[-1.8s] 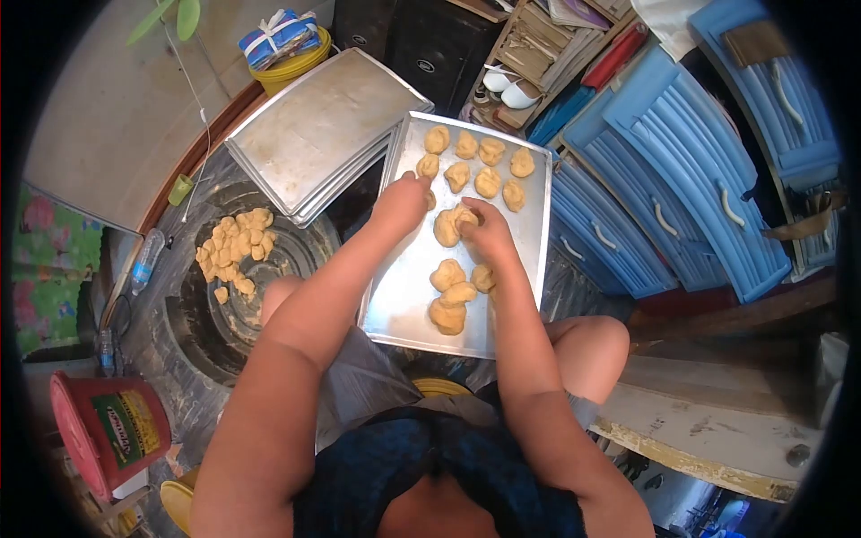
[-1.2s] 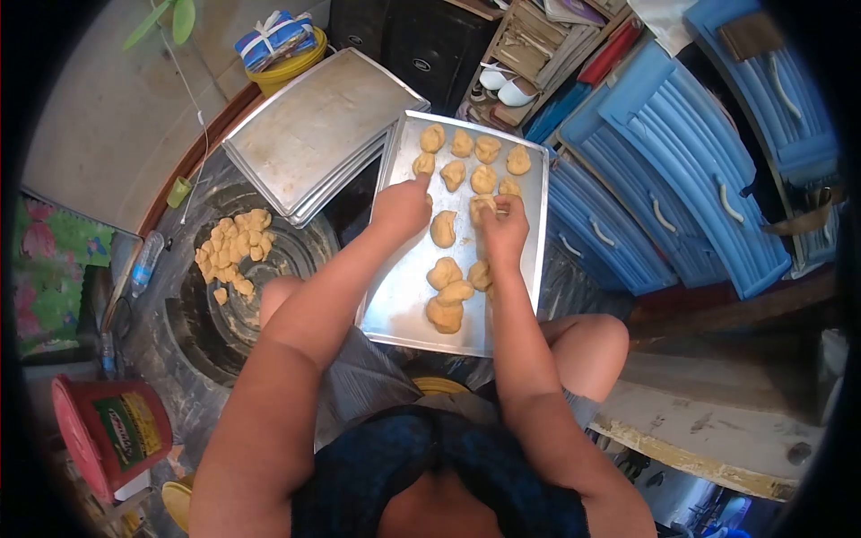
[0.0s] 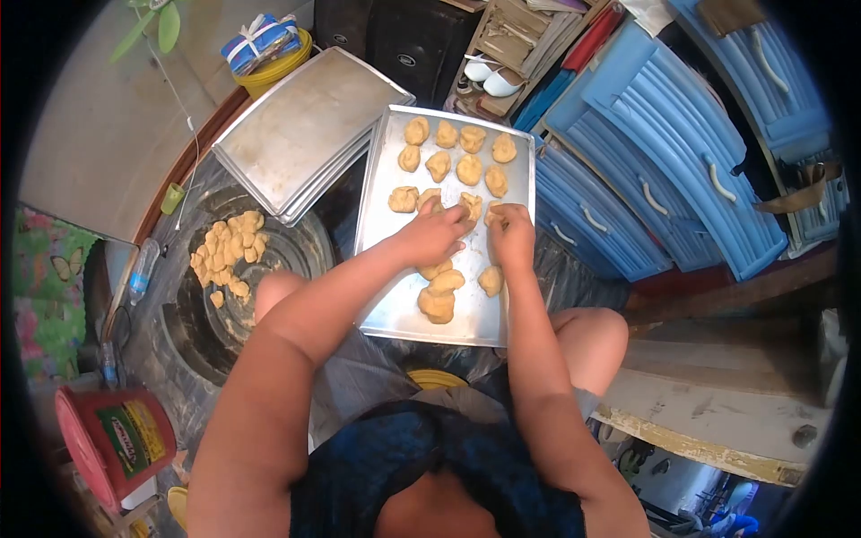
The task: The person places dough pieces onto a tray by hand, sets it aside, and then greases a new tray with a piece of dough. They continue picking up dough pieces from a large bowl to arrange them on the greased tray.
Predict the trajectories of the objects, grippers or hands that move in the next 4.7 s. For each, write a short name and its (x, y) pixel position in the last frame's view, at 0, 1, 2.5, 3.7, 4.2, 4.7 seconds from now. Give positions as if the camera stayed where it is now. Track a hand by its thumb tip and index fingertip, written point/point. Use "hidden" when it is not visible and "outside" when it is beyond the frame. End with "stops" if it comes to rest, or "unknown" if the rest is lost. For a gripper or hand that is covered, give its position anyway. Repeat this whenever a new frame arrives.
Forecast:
oblong dough piece: (435, 268) (435, 268) (423, 251) (392, 238) (397, 239) hidden
oval dough piece: (447, 281) (447, 281) (458, 251) (463, 256) stops
left hand: (460, 248)/(471, 227) (433, 213)/(436, 203) (425, 258)/(425, 245) (390, 254)/(388, 238) (402, 253)/(392, 240) (417, 255)/(414, 238)
right hand: (496, 222)/(495, 211) (462, 218)/(469, 195) (455, 267)/(460, 244) (417, 265)/(411, 251) (461, 262)/(458, 252) (471, 257)/(496, 232)

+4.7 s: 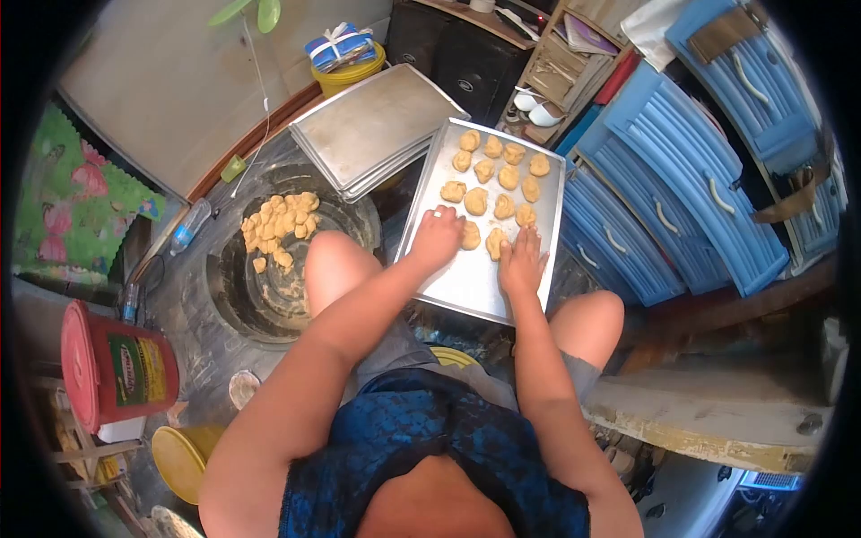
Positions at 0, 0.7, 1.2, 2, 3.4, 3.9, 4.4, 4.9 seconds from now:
clump of dough pieces: hidden hidden (247, 260) (273, 259) (281, 244) (452, 279) (459, 285) (451, 287)
left hand: (460, 233)/(460, 220) (442, 207)/(447, 192) (252, 264)/(247, 264) (287, 261)/(271, 252) (278, 248)/(273, 237) (447, 282)/(445, 268) (450, 293)/(460, 275) (439, 279)/(441, 266)
right hand: (504, 244)/(527, 228) (450, 209)/(458, 184) (267, 240)/(268, 224) (292, 233)/(293, 233) (277, 200)/(266, 224) (513, 277)/(525, 266) (511, 287)/(515, 275) (499, 281)/(497, 270)

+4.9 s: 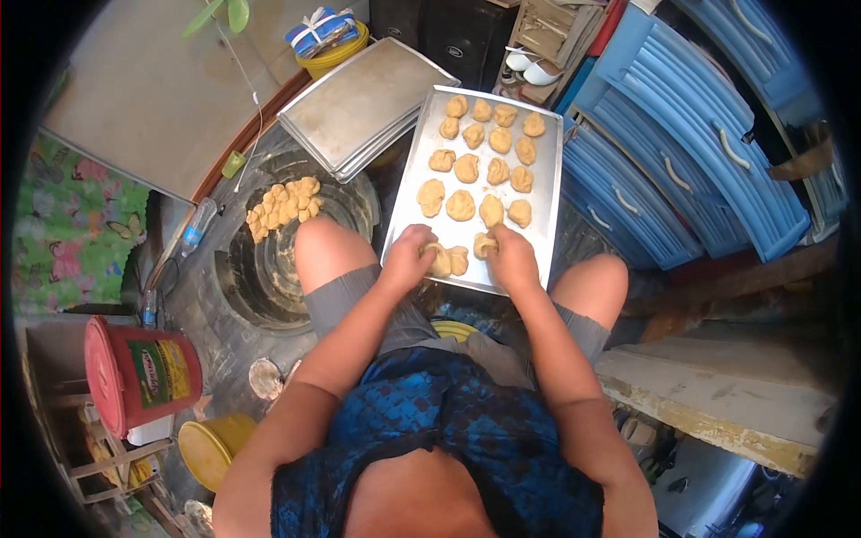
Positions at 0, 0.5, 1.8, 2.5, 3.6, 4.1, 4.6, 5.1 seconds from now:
clump of dough pieces: (445, 260) (445, 256) (419, 241) (422, 238) stops
folded dough piece: (484, 245) (481, 248) (457, 244) (487, 249) stops
left hand: (431, 253)/(433, 238) (432, 258)/(435, 237) (399, 235)/(399, 229) (461, 254)/(460, 243) (494, 219)/(489, 206) (501, 181)/(504, 164) (475, 167)/(469, 150) (457, 155)/(447, 141)
right hand: (495, 250)/(492, 238) (483, 260)/(479, 243) (462, 254)/(468, 230) (514, 259)/(517, 238) (516, 218)/(523, 205) (519, 188)/(521, 167) (521, 189)/(524, 167) (528, 188)/(535, 165)

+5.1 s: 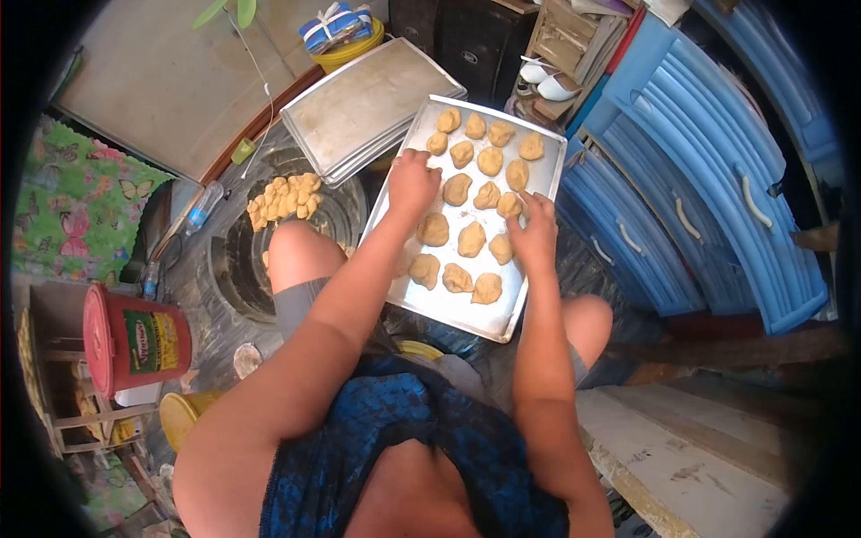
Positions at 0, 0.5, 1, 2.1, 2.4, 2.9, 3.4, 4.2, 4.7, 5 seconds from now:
left hand: (438, 174)/(430, 158) (432, 204)/(424, 182) (438, 235)/(440, 208) (429, 283)/(436, 264) (418, 293)/(423, 271) (398, 271)/(392, 246) (419, 290)/(423, 270) (428, 224)/(422, 192) (490, 226)/(499, 199) (489, 224)/(488, 193)
right hand: (511, 218)/(522, 192) (492, 233)/(498, 209) (474, 258)/(477, 225) (458, 294)/(460, 279) (461, 305)/(465, 285) (491, 297)/(498, 280) (451, 305)/(451, 282) (477, 232)/(497, 204) (492, 228)/(511, 205) (494, 228)/(515, 202)

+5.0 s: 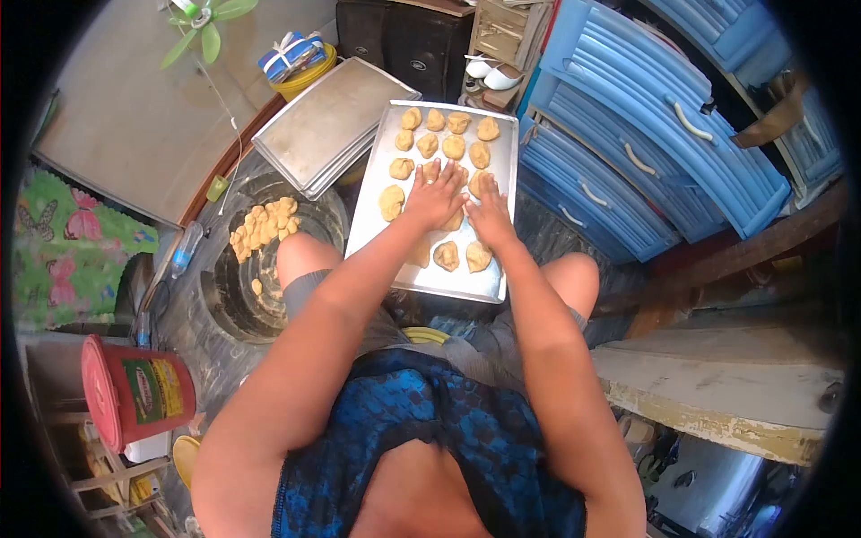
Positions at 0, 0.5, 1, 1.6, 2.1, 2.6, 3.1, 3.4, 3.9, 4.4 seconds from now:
empty metal baking tray: (334, 121) (334, 121) (334, 121) (328, 125) (317, 125) (274, 117) (409, 164) (423, 200) (413, 201) (389, 200)
left hand: (464, 198)/(457, 173) (457, 213)/(454, 183) (312, 181)/(304, 176) (299, 178)/(306, 196) (291, 180)/(295, 197) (197, 188)/(229, 170) (330, 188)/(341, 182) (366, 219)/(369, 215) (365, 226)/(367, 221) (361, 220)/(358, 212)
right hand: (468, 202)/(483, 176) (472, 240)/(490, 212) (357, 209)/(379, 169) (309, 188)/(314, 192) (297, 176)/(303, 184) (303, 125)/(307, 123) (483, 227)/(485, 209) (497, 258)/(501, 249) (497, 251)/(508, 240) (425, 151)/(442, 123)

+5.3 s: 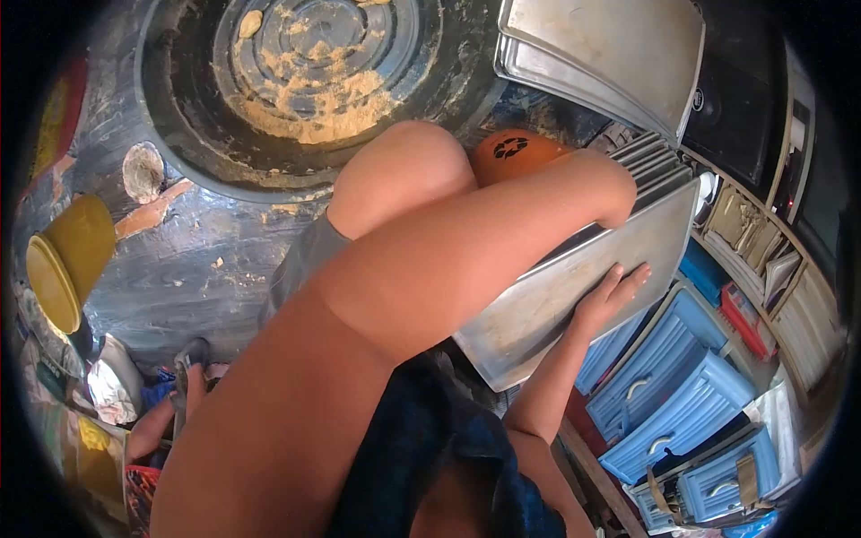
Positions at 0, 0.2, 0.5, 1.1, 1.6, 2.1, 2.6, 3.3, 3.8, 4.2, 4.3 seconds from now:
small oval dough lump: (250, 23) (250, 23) (250, 23) (250, 23) (250, 23) (250, 23) (250, 23) (255, 18) outside outside outside
left hand: (601, 209)/(598, 206) (606, 206)/(603, 205) (602, 203)/(602, 201) (590, 199)/(591, 201) (606, 264)/(591, 229) (611, 289)/(613, 244) (620, 268)/(611, 238) (280, 13)/(257, 7) outside outside outside

